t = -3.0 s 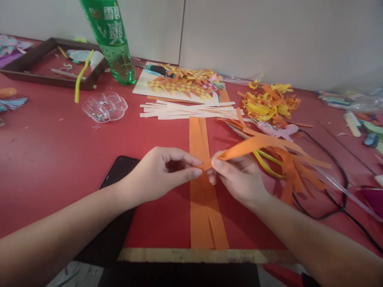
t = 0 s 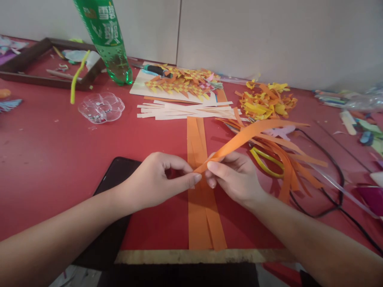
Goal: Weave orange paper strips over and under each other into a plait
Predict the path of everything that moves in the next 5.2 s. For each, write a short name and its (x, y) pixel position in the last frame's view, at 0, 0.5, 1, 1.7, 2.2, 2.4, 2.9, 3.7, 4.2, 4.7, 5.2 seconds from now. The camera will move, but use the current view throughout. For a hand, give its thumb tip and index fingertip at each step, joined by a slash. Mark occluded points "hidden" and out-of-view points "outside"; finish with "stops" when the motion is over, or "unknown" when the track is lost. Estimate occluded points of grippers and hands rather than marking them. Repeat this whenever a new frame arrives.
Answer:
long orange paper strip: (224, 151) (222, 151) (219, 159) (224, 158) (221, 158) (218, 157) (214, 159) (213, 163) (202, 174) (194, 185) (193, 183)
left hand: (202, 177)/(193, 188) (200, 178)/(192, 192) (199, 179)/(189, 193) (195, 177)/(193, 186) (198, 176)/(190, 186) (196, 176)/(190, 186) (197, 175)/(185, 186) (196, 177)/(189, 188) (204, 185)/(191, 199) (199, 183)/(197, 199) (198, 181)/(188, 197)
right hand: (207, 163)/(211, 168) (200, 171)/(202, 174) (202, 169)/(206, 175) (201, 172)/(200, 173) (205, 170)/(207, 174) (201, 170)/(201, 173) (204, 168)/(206, 171) (198, 177)/(204, 176) (203, 173)/(206, 175) (205, 170)/(211, 176) (202, 175)/(206, 180)

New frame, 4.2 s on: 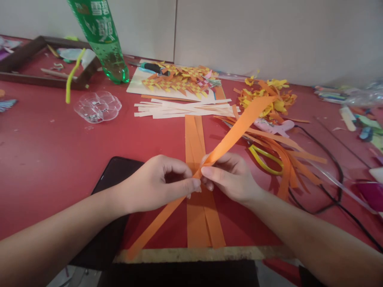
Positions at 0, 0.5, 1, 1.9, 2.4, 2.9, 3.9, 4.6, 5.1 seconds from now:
long orange paper strip: (199, 173) (192, 183) (191, 182) (187, 187) (187, 188) (179, 198) (175, 213) (169, 210) (164, 211)

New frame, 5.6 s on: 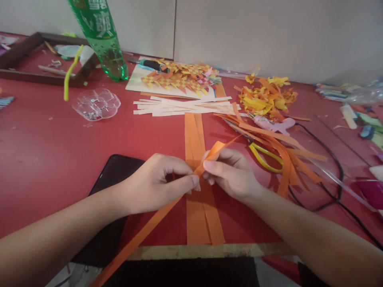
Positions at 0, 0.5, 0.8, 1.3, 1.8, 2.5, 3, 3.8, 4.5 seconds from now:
long orange paper strip: (162, 214) (158, 218) (158, 219) (155, 220) (153, 220) (150, 218) (174, 209) (175, 203) (222, 205)
left hand: (197, 178)/(195, 194) (198, 176)/(193, 190) (198, 178)/(194, 193) (196, 176)/(191, 193) (197, 177)/(189, 192) (194, 174)/(188, 189) (196, 173)/(187, 190) (195, 168)/(183, 184) (192, 149)/(188, 150)
right hand: (203, 163)/(208, 169) (198, 166)/(201, 170) (199, 165)/(205, 171) (202, 162)/(206, 166) (198, 172)/(206, 173) (205, 159)/(210, 161) (214, 145)/(214, 154) (230, 131)/(226, 141) (204, 179)/(218, 186)

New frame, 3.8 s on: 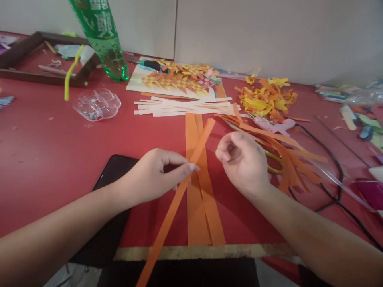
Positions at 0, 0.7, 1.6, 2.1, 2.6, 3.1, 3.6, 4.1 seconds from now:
long orange paper strip: (175, 203) (223, 206) (226, 209) (222, 214) (222, 213) (223, 212) (220, 196) (216, 191)
left hand: (196, 168)/(184, 184) (193, 149)/(189, 150) (202, 163)/(191, 159) (204, 157)/(199, 161) (204, 162)/(200, 165) (208, 162)/(200, 163) (189, 126)/(181, 134) (210, 165)/(200, 164)
right hand: (230, 132)/(227, 142) (205, 179)/(218, 186) (198, 163)/(203, 169) (204, 154)/(206, 153) (204, 156)/(206, 160) (204, 158)/(209, 161) (203, 161)/(209, 163) (202, 163)/(206, 164)

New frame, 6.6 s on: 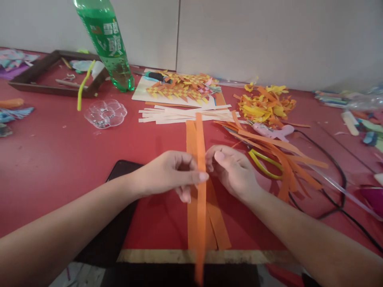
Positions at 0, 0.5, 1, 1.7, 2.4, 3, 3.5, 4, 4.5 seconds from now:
long orange paper strip: (202, 187) (233, 202) (221, 218) (223, 217) (216, 197) (211, 187) (199, 165) (167, 134) (181, 145)
left hand: (214, 182)/(196, 179) (200, 147)/(192, 148) (206, 175)/(199, 170) (203, 172)/(199, 174) (187, 135)/(179, 141) (201, 151)/(192, 154) (209, 168)/(200, 168) (164, 117)/(161, 128) (180, 131)/(176, 140)
right hand: (213, 151)/(208, 159) (213, 173)/(223, 183) (204, 163)/(205, 166) (204, 167)/(207, 171) (204, 166)/(208, 169) (204, 167)/(209, 171) (203, 167)/(208, 171) (206, 168)/(210, 170) (226, 149)/(225, 153)

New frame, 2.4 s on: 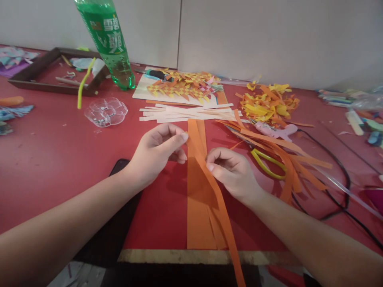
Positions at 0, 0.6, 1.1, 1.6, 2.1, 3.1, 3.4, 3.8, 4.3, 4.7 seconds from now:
long orange paper strip: (219, 198) (213, 188) (201, 165) (168, 133) (183, 144) (191, 153) (186, 142) (169, 130) (212, 175) (224, 177)
left hand: (189, 134)/(181, 140) (204, 150)/(194, 154) (211, 167)/(202, 167) (165, 116)/(163, 126) (182, 129)/(178, 139) (208, 167)/(202, 163) (202, 146)/(195, 152) (173, 118)/(168, 128) (218, 219)/(204, 205) (199, 148)/(192, 128)
right hand: (206, 165)/(210, 169) (206, 167)/(211, 170) (206, 167)/(210, 170) (208, 168)/(213, 170) (229, 149)/(228, 153) (204, 166)/(206, 169) (206, 169)/(210, 173) (210, 168)/(215, 172) (212, 155)/(208, 166) (218, 168)/(224, 191)

